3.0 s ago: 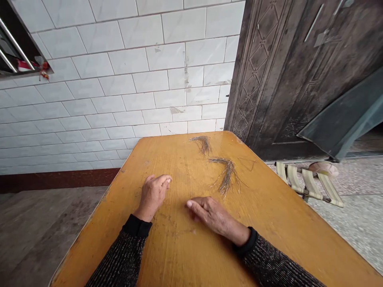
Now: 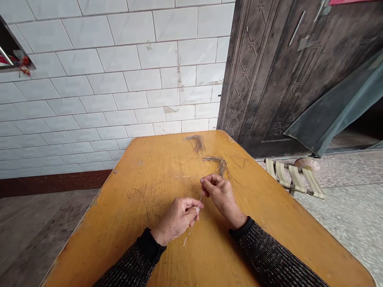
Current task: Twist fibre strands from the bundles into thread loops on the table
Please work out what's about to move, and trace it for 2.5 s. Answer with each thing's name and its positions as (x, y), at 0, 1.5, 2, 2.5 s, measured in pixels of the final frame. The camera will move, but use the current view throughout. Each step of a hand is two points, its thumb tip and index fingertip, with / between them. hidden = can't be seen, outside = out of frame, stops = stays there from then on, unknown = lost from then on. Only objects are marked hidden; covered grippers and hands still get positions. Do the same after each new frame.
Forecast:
left hand: (199, 208)/(205, 209) (212, 244)/(224, 244) (207, 242)/(219, 241) (155, 184)/(159, 178)
right hand: (201, 178)/(203, 185) (185, 180)/(185, 183) unknown

